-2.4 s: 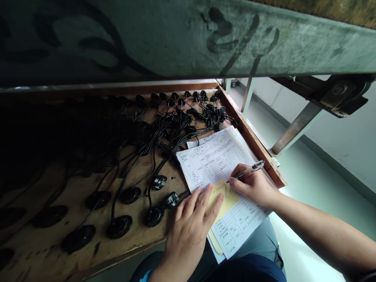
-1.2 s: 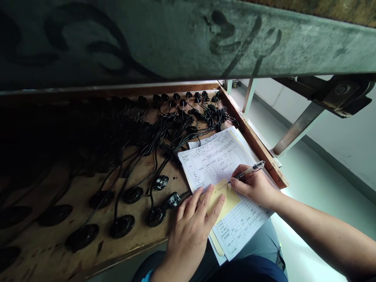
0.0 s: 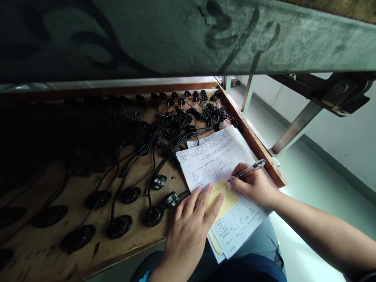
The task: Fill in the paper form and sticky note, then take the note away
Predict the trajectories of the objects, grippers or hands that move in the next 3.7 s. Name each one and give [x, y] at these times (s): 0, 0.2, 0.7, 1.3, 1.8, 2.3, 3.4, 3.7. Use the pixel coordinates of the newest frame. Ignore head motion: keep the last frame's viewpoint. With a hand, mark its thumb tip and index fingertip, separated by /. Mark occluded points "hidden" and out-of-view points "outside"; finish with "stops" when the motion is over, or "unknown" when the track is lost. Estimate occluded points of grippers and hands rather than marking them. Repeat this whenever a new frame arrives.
ballpoint pen: [247, 171] [247, 171] [247, 171] [247, 171] [256, 196] [262, 192] [242, 173] [240, 175]
right hand: [231, 180]/[233, 180] [232, 180]/[233, 181] [232, 181]/[232, 180] [232, 182]/[233, 181] [232, 197]/[231, 194] [241, 193]/[241, 191] [224, 183]/[227, 182] [223, 184]/[226, 184]

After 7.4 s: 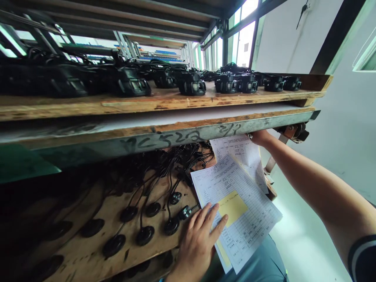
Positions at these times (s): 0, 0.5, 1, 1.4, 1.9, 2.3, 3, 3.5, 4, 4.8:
ballpoint pen: hidden hidden [262, 179] [226, 173] [223, 172] [234, 175] [233, 187] stops
yellow sticky note: [231, 208] [230, 206] [212, 216] [191, 228] [224, 209] [223, 203] stops
printed paper form: hidden hidden [257, 236] [235, 222] [232, 216] [229, 212] stops
left hand: [210, 230]/[228, 216] [207, 230]/[227, 213] [209, 228]/[221, 210] [178, 252]/[191, 240] [211, 233]/[219, 222] outside/[221, 211] [212, 227]/[219, 212] stops

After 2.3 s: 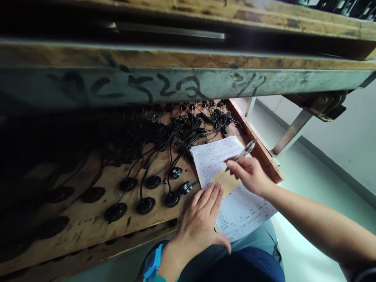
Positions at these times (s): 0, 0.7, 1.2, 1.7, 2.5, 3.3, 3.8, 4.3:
ballpoint pen: [241, 155] [238, 167] [239, 169] [238, 170] [239, 168] stops
left hand: [234, 253]/[224, 190] [214, 203]/[222, 190] stops
right hand: [227, 160]/[228, 167] [222, 176]/[228, 181] [223, 176]/[227, 178] [222, 177]/[227, 178] [224, 176]/[227, 178] stops

